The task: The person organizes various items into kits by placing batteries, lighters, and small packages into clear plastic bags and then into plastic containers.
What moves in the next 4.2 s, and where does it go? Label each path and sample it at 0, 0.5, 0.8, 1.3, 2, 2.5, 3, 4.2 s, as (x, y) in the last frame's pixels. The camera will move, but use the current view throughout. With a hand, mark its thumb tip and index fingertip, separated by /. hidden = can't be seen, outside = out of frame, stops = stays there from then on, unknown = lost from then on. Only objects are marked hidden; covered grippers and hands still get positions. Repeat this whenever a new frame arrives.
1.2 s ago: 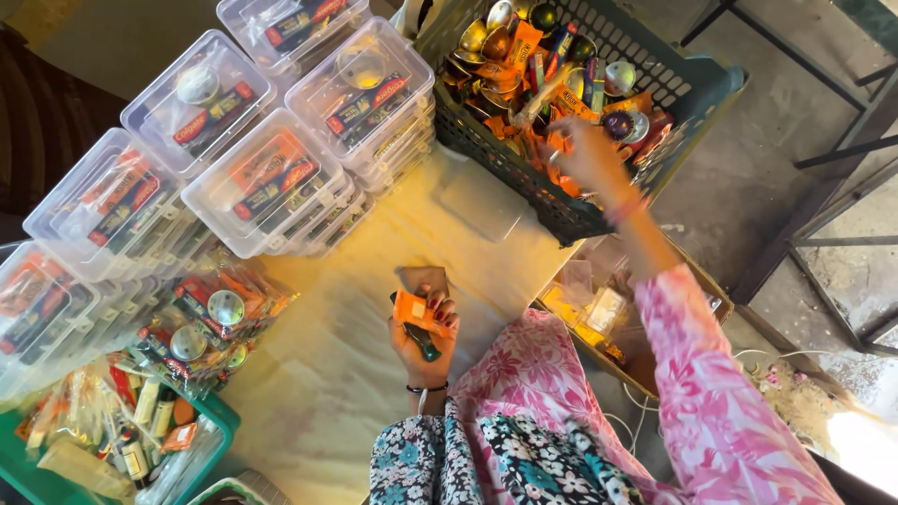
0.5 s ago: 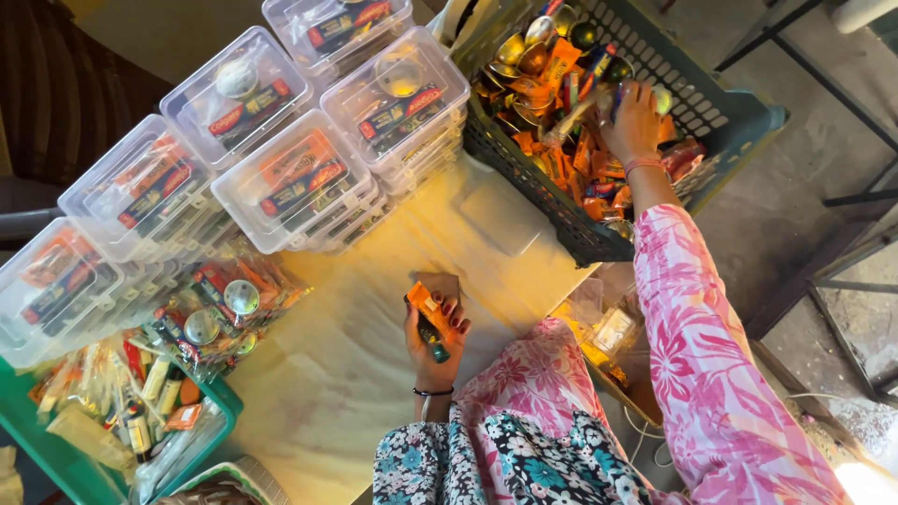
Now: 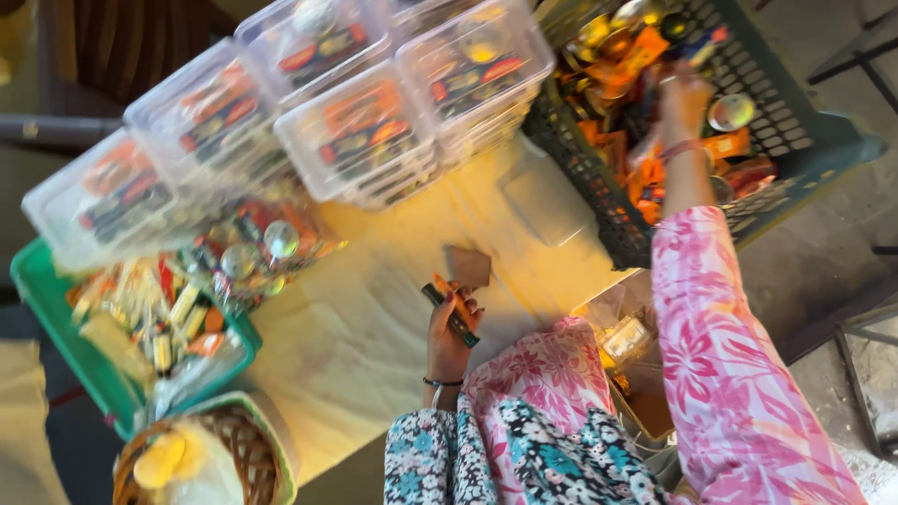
small orange packet: (450, 296) (416, 315) (390, 323) (370, 338) stops
small black sachet: (452, 317) (419, 337) (392, 343) (354, 360) (330, 385) stops
red and blue toothpaste box: (699, 53) (750, 35) (450, 241) (392, 306) (392, 306) (401, 294) (321, 369) (308, 391)
small brown cloth: (469, 267) (469, 267) (469, 267) (469, 267) (465, 275) (429, 320) (277, 475) (296, 487)
left hand: (448, 299)/(455, 285) (436, 310)/(432, 290) (408, 317)/(401, 304) (381, 338)/(367, 332) (382, 318)/(352, 307) (403, 289)/(379, 267) (316, 358)/(302, 322) (310, 379)/(311, 334)
right hand: (675, 62)/(665, 72) (700, 73)/(736, 39) (467, 275)/(468, 240) (492, 281)/(492, 249) (493, 280)/(491, 258) (453, 299)/(458, 286) (356, 447)/(326, 415) (377, 420)/(350, 408)

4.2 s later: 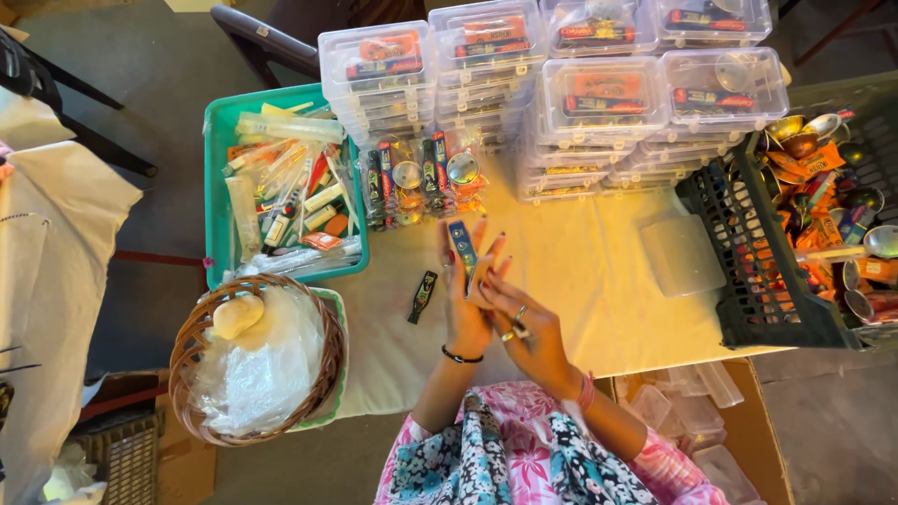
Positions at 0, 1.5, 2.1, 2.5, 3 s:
red and blue toothpaste box: (464, 252) (514, 279) (475, 257) (469, 253) (477, 262)
small brown cloth: (480, 282) (527, 259) (494, 288) (493, 290) (495, 309)
left hand: (457, 253)/(469, 223) (503, 269)/(511, 245) (466, 244)/(479, 219) (452, 243)/(473, 217) (461, 245)/(479, 223)
right hand: (497, 314)/(486, 288) (526, 266)/(530, 240) (499, 294)/(501, 266) (492, 299)/(495, 271) (498, 298)/(496, 282)

